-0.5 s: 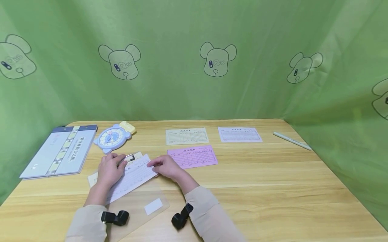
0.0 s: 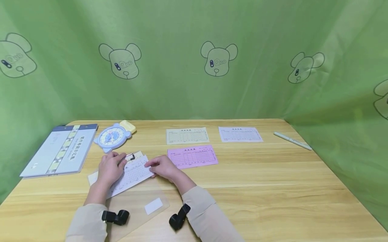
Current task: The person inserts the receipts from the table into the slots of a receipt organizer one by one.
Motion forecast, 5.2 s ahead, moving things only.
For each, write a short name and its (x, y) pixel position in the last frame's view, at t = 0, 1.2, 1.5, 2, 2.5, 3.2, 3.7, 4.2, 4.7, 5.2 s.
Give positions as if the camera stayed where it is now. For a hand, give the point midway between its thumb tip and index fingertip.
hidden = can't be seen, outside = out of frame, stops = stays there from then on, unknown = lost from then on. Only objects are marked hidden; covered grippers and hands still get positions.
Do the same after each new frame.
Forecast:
white receipt: (128, 177) (127, 175) (127, 175) (126, 174) (126, 175) (125, 174) (123, 173) stops

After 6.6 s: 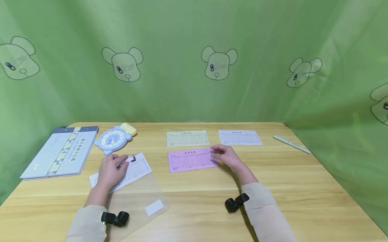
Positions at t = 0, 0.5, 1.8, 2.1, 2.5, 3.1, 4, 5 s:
pink receipt: (192, 160) (193, 160) (194, 159) (194, 158) (190, 155) (172, 162) (139, 177) (127, 177)
right hand: (220, 152) (219, 154) (221, 155) (223, 155) (220, 155) (203, 158) (173, 168) (158, 170)

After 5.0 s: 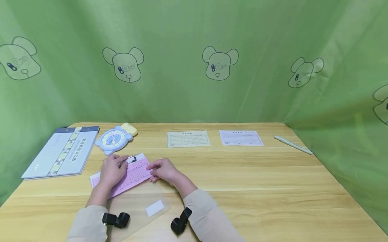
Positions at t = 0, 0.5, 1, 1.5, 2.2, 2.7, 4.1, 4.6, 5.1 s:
right hand: (159, 171) (158, 170) (158, 170) (158, 170) (158, 170) (157, 169) (159, 168) (172, 165) (211, 149)

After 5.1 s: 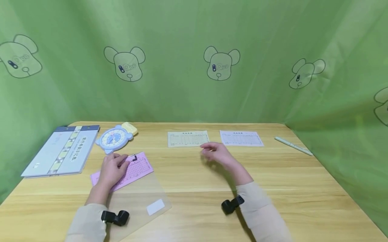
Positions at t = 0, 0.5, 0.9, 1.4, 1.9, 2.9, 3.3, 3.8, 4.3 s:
right hand: (211, 149) (247, 132) (261, 132) (263, 136) (262, 140) (261, 144) (260, 145) (260, 144) (267, 145)

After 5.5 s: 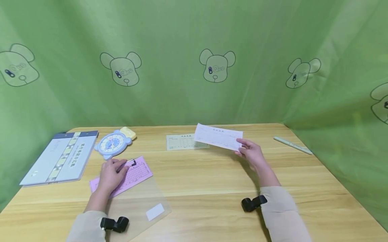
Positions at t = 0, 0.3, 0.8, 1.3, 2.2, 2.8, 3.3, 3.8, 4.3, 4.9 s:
white receipt: (218, 137) (201, 142) (172, 159) (154, 175) (132, 183) (129, 181) (129, 181) (130, 181) (129, 181) (126, 178)
right hand: (246, 144) (230, 147) (204, 155) (187, 164) (163, 172) (160, 172) (159, 171) (160, 171) (159, 172) (158, 170)

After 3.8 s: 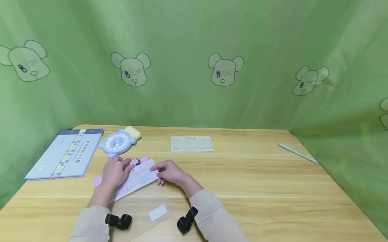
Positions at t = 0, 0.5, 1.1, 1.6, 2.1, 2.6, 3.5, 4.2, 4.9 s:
white receipt: (133, 180) (133, 181) (129, 177) stops
right hand: (164, 172) (163, 173) (161, 170) (159, 168) (158, 167) (159, 169) (188, 155) (217, 139) (217, 142)

